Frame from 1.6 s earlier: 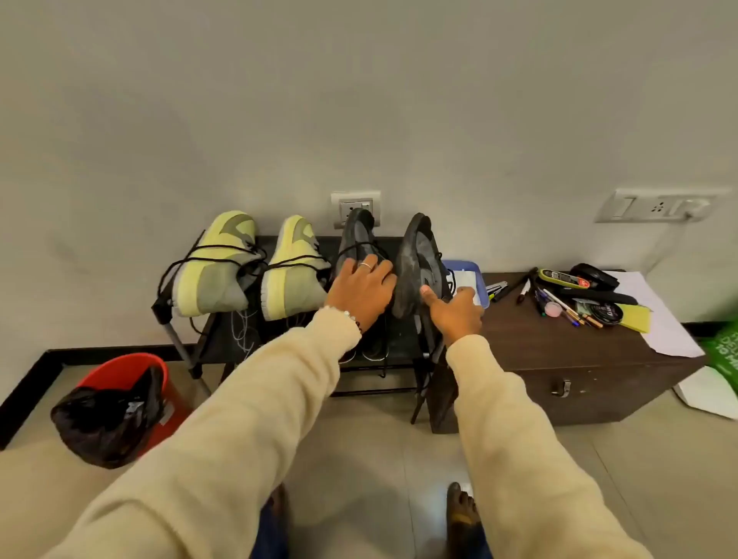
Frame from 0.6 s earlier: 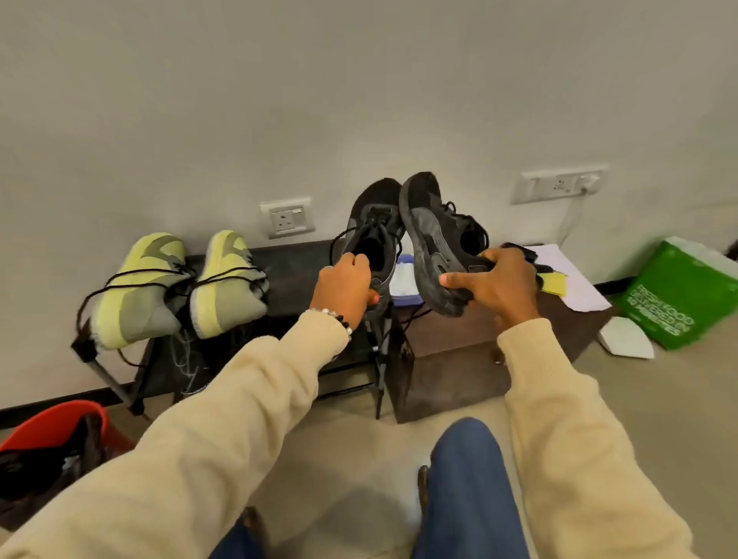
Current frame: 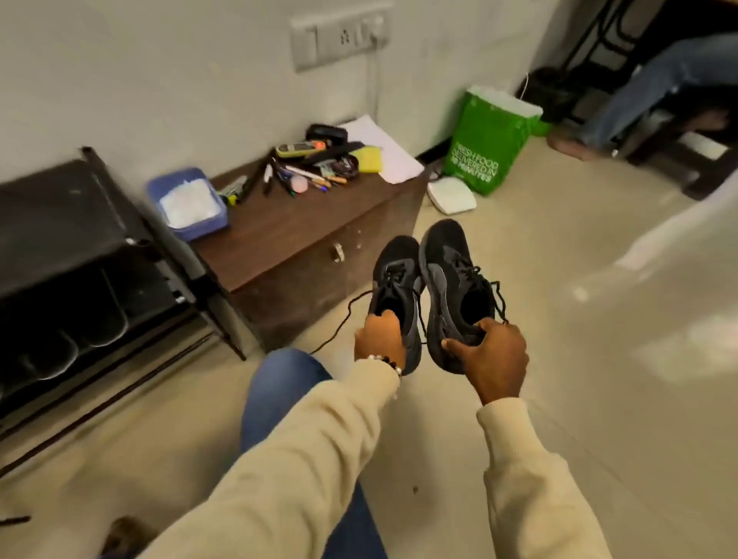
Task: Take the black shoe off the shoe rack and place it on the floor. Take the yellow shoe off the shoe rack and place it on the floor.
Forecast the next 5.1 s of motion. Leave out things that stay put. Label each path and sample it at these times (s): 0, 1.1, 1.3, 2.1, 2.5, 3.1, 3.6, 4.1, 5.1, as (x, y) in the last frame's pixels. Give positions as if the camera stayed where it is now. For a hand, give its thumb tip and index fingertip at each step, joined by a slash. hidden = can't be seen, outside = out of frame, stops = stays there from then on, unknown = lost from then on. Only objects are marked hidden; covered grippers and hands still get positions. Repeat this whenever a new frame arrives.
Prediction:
black sneaker: (395, 297) (375, 375) (370, 361) stops
black sneaker: (457, 294) (408, 372) (405, 366) hidden hidden hidden hidden hidden hidden
left hand: (396, 336)/(386, 323) (383, 410)/(379, 408) (388, 371)/(381, 367) outside outside outside outside outside outside
right hand: (442, 339)/(467, 334) (417, 423)/(421, 423) (406, 393)/(406, 394) (116, 268)/(109, 270) outside outside outside outside outside

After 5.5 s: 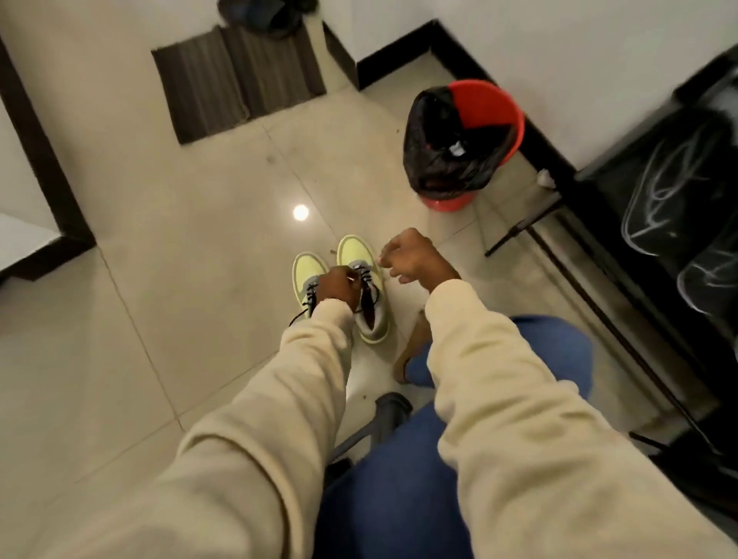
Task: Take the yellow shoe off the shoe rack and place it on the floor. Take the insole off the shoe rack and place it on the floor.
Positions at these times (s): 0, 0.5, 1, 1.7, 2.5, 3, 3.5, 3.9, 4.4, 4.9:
black insole with white scribbles: outside outside outside outside outside outside outside (613, 407) (543, 439) (538, 438)
black insole with faint white marks: outside outside outside outside outside outside outside (631, 458) (535, 476) (524, 460)
left hand: (357, 282)/(357, 278) (588, 194)/(602, 190) outside outside/(720, 356) outside/(703, 528) outside outside (564, 497)/(571, 470) (527, 472)/(526, 452) (542, 472)/(528, 451)
right hand: (378, 262)/(384, 259) (725, 239)/(709, 240) outside outside outside outside outside (598, 558)/(600, 538) (542, 513)/(536, 504) (537, 501)/(531, 502)

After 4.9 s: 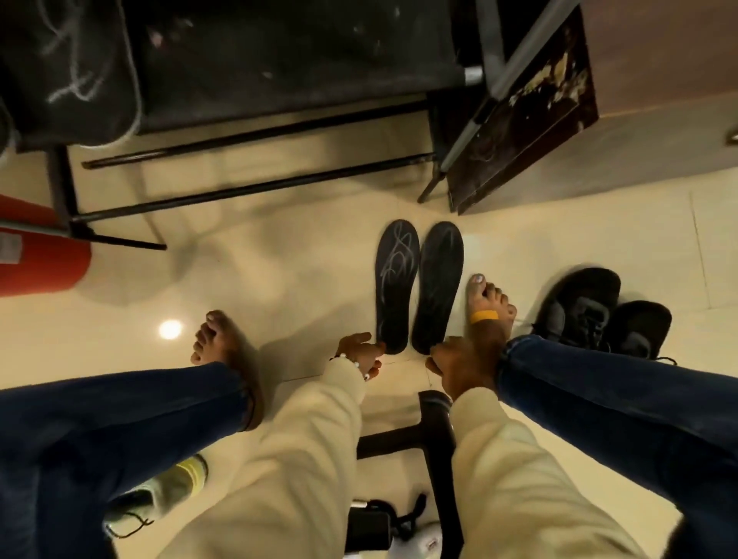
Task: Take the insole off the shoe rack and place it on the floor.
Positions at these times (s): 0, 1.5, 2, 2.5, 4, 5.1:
black insole with bright white scribbles: (81, 63) outside outside hidden hidden (46, 392)
black insole with bright white scribbles: hidden outside hidden hidden (0, 349) (56, 378)
left hand: (384, 345)/(371, 337) outside/(9, 193) unknown
right hand: (428, 344)/(432, 345) (60, 166)/(71, 159) outside unknown

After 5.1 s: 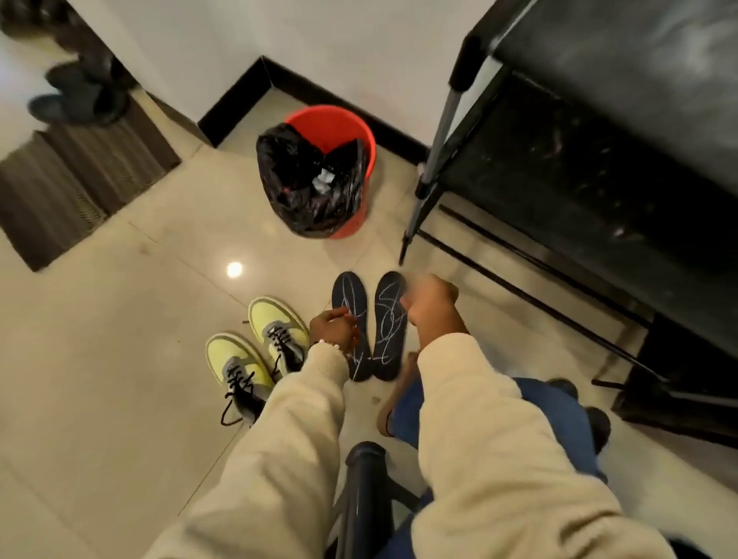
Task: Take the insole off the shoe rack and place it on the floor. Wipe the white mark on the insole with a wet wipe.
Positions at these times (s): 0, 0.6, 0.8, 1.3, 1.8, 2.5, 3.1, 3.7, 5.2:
white wet wipe: hidden hidden hidden outside outside outside outside outside (627, 513)
left hand: (344, 322)/(351, 312) (580, 294)/(610, 291) outside outside outside outside outside outside (562, 468)/(571, 470)
right hand: (417, 291)/(415, 287) outside outside outside outside outside outside outside (620, 512)/(631, 511)

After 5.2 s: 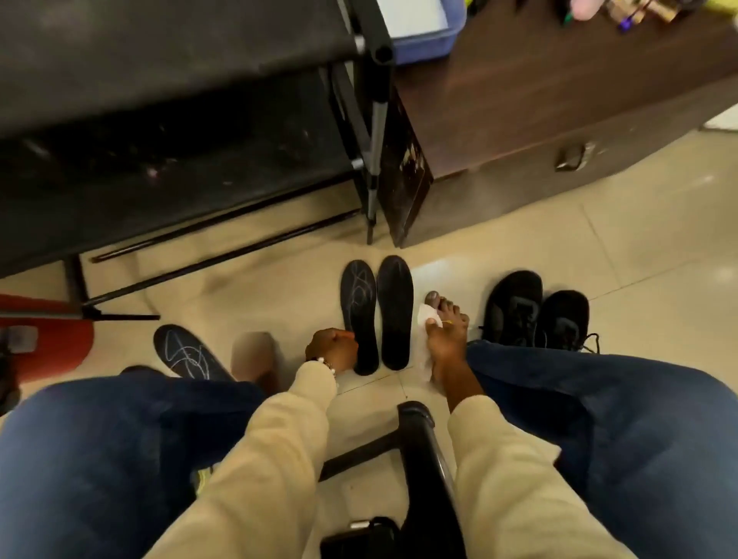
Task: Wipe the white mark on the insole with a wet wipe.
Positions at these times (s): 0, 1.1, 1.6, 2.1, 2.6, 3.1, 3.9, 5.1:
black insole with faint white marks: (395, 311) (397, 314) (419, 303) (495, 152) (508, 117) (511, 106) (517, 102) (521, 101)
white wet wipe: (429, 317) (417, 333) (472, 363) (545, 199) (521, 148) (503, 113) (448, 150) (443, 130)
left hand: (355, 345)/(360, 341) (378, 341)/(382, 320) (390, 359)/(389, 320) (455, 220)/(434, 163) (460, 190)/(439, 118) (456, 176)/(435, 122) (465, 168)/(441, 116) (466, 169)/(437, 119)
right hand: (426, 320)/(439, 308) (423, 314)/(437, 302) (460, 327)/(460, 335) (542, 167)/(543, 171) (529, 119)/(533, 124) (496, 111)/(495, 86) (448, 157)/(437, 157) (450, 133)/(440, 124)

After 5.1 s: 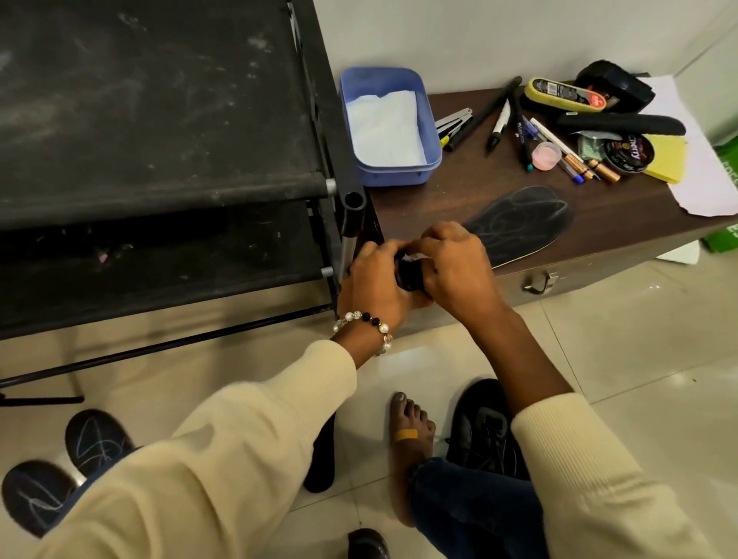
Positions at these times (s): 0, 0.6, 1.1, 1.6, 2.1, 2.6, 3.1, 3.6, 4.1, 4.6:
white wet wipe: (415, 257) (438, 282) (450, 278) (478, 265) (464, 260) (439, 257) (422, 252) (427, 244) (495, 251) (458, 246)
left hand: (436, 293)/(411, 242) (437, 296)/(411, 242) (434, 294)/(409, 240) (432, 292)/(409, 240) (432, 291)/(412, 241) (429, 287)/(412, 242) (435, 292)/(413, 247) (435, 292)/(412, 246) (442, 294)/(410, 249) (448, 279)/(428, 230)
right hand: (421, 259)/(413, 248) (436, 285)/(423, 280) (442, 267)/(431, 254) (478, 255)/(474, 246) (466, 259)/(463, 247) (438, 257)/(437, 241) (430, 267)/(426, 251) (441, 246)/(435, 231) (497, 244)/(493, 227) (471, 258)/(462, 245)

